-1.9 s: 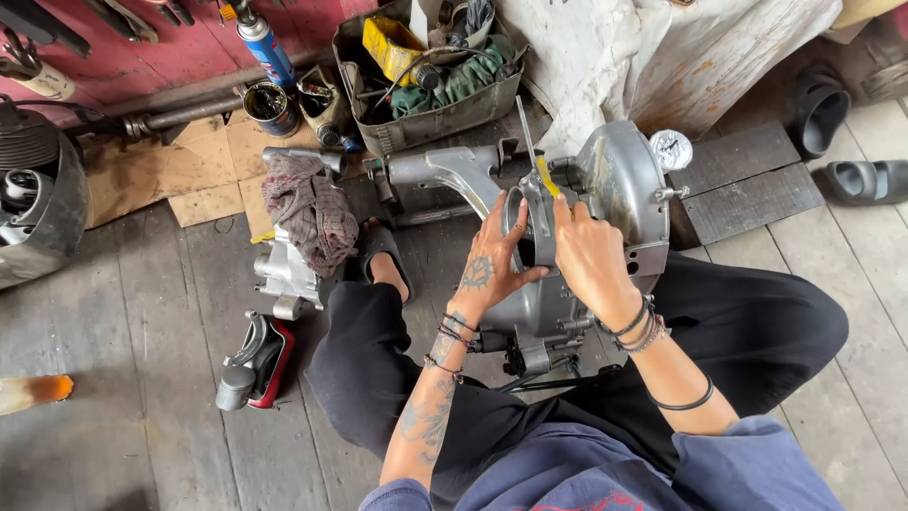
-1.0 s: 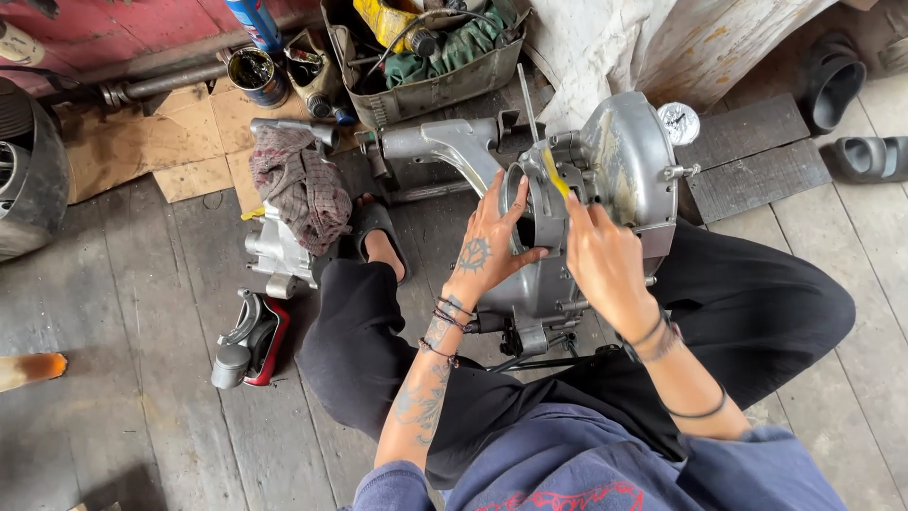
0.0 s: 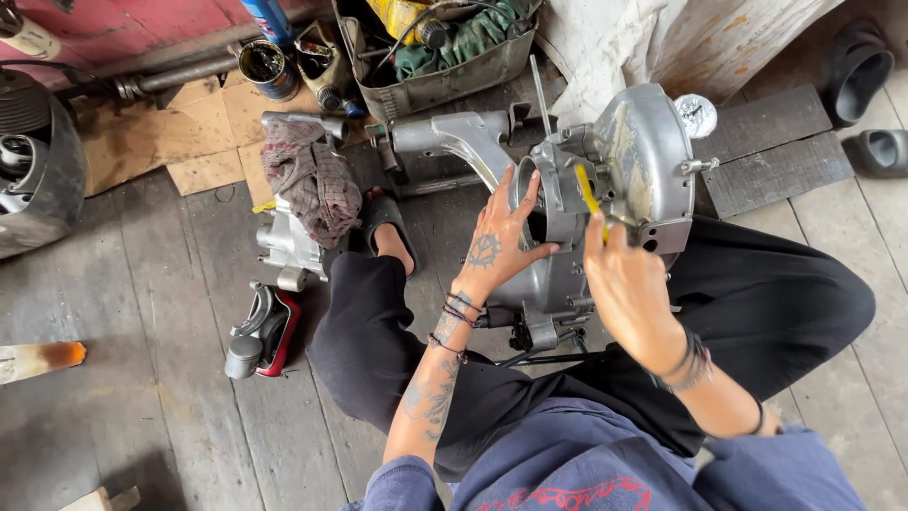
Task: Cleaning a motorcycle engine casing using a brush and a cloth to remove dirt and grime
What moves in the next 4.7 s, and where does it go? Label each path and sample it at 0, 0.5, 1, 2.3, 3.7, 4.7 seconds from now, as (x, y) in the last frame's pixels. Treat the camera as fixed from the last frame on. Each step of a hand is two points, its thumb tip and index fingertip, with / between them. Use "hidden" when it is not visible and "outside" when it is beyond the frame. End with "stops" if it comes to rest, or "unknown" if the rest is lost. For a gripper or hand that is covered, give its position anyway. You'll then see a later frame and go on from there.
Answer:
yellow-handled brush: (594, 207) (577, 240) (561, 260) (527, 240) (509, 226) (504, 210)
left hand: (559, 250)/(539, 170) (534, 211)/(528, 187) (562, 231)/(552, 239) (573, 234)/(572, 236) (551, 223)/(548, 222) (552, 194)/(541, 198)
right hand: (611, 246)/(603, 215) (584, 271)/(579, 250) (591, 264)/(588, 249) (687, 135)/(690, 92) (689, 135)/(688, 89) (686, 133)/(679, 92)

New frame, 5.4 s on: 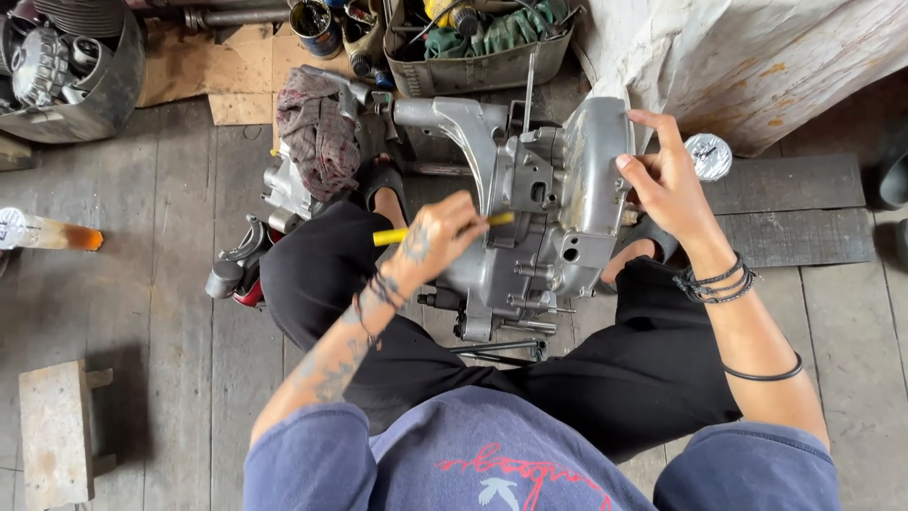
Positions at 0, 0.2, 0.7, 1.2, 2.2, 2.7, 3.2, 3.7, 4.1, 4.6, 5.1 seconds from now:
yellow-handled brush: (443, 229) (457, 231) (447, 201) (465, 167) (444, 145) (457, 147) (459, 140) (444, 154) (451, 147) (494, 111) (474, 118)
left hand: (488, 227)/(473, 230) (495, 211)/(486, 221) (497, 187)/(484, 189) (517, 170)/(505, 172) (492, 152)/(483, 152) (507, 148)/(497, 149) (502, 146)/(493, 140) (482, 144)/(476, 144) (498, 152)/(488, 147) (528, 156)/(523, 140) (511, 147)/(507, 138)

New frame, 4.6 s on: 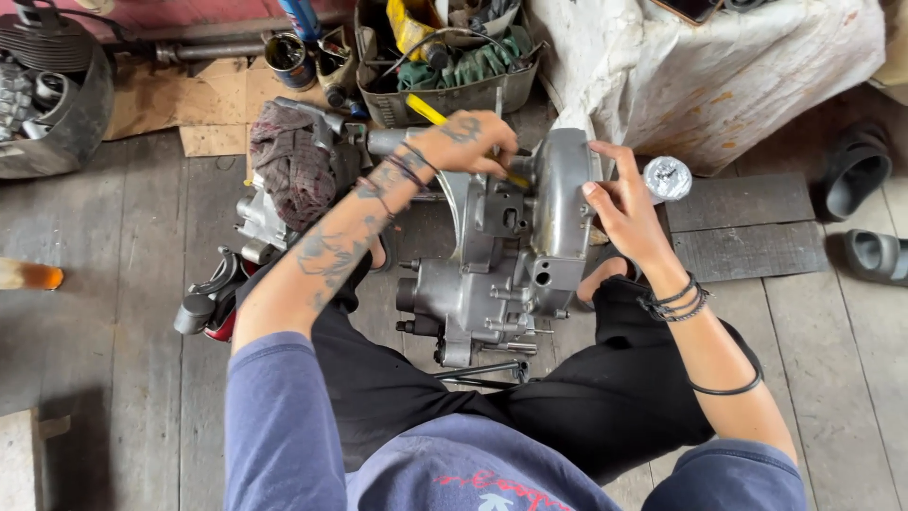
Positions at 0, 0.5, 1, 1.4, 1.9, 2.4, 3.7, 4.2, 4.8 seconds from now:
yellow-handled brush: (465, 139) (447, 146) (496, 160) (585, 96) (547, 118) (542, 127) (550, 108) (542, 123) (549, 121)
left hand: (500, 181)/(495, 166) (484, 172)/(479, 164) (495, 124)/(467, 95) (467, 156)/(455, 123) (501, 230)/(483, 180) stops
right hand: (592, 186)/(588, 147) (592, 192)/(588, 154) (495, 222)/(524, 171) (589, 105)/(569, 97) (535, 157)/(543, 135) (532, 167)/(534, 145) (546, 153)/(548, 138) (536, 170)/(536, 154) (537, 165)/(547, 148)

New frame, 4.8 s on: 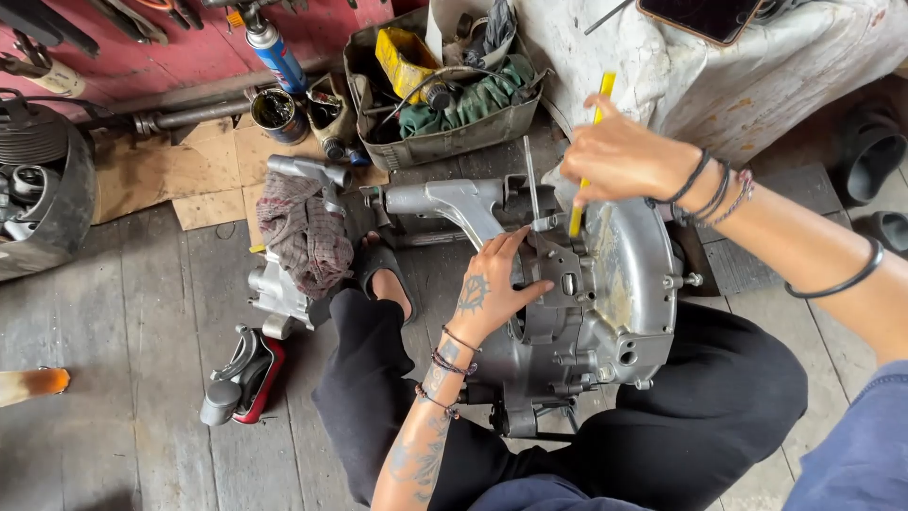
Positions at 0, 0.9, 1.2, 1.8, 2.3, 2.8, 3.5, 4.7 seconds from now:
yellow-handled brush: (592, 153) (587, 170) (586, 157) (532, 184) (529, 179) (515, 204) (500, 197) (519, 214)
left hand: (550, 283)/(526, 227) (552, 286)/(529, 229) (552, 281)/(531, 223) (551, 286)/(531, 230) (524, 169)/(516, 142) (495, 189)/(475, 182) (475, 180)/(462, 171) (502, 198)/(486, 195)
right hand: (582, 201)/(591, 181) (587, 209)/(589, 195) (588, 187)/(587, 189) (552, 194)/(552, 201) (549, 241)/(540, 225) (626, 211)/(612, 184) (625, 215)/(603, 187) (625, 217)/(603, 191)

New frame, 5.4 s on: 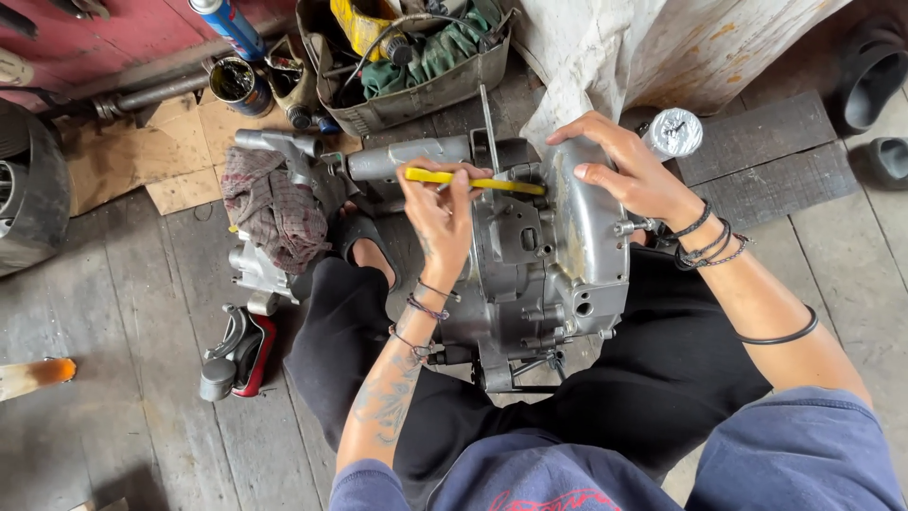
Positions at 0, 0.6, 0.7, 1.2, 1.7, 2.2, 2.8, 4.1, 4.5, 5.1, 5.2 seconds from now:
yellow-handled brush: (475, 182) (453, 177) (474, 184) (459, 173) (459, 178) (468, 184) (481, 190) (475, 158) (491, 148) (498, 140) (499, 138)
left hand: (457, 168)/(442, 167) (428, 167)/(410, 168) (458, 173)/(437, 174) (432, 158)/(418, 154) (443, 168)/(427, 165) (458, 173)/(442, 171) (467, 180)/(451, 179) (461, 143)/(442, 121) (482, 123)/(470, 105) (487, 111)/(481, 88) (485, 107)/(480, 84)

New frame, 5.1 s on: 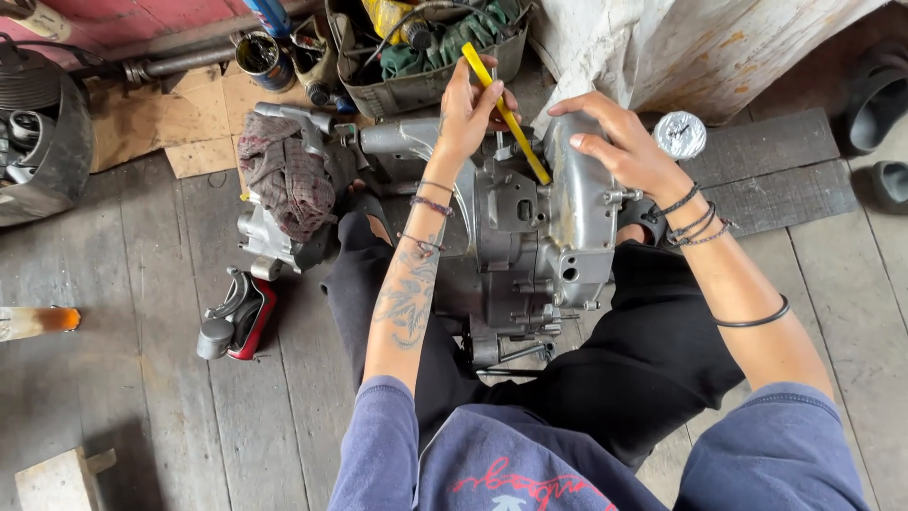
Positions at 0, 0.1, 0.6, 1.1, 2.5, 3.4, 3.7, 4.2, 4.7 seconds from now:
yellow-handled brush: (506, 115) (508, 112) (529, 127) (548, 155) (548, 162) (540, 153) (548, 142) (541, 150) (539, 158)
left hand: (499, 85)/(494, 63) (496, 80)/(494, 59) (531, 101)/(525, 75) (558, 136)/(557, 85) (561, 143)/(544, 106) (491, 153)/(489, 111) (487, 151)/(488, 109) (483, 153)/(484, 111) (482, 159)/(478, 123)
right hand: (576, 141)/(556, 117) (582, 141)/(560, 116) (585, 139)/(563, 110) (582, 137)/(565, 111) (538, 130)/(534, 81) (533, 127)/(535, 86) (546, 114)/(547, 71) (528, 121)/(531, 79) (526, 131)/(523, 90)

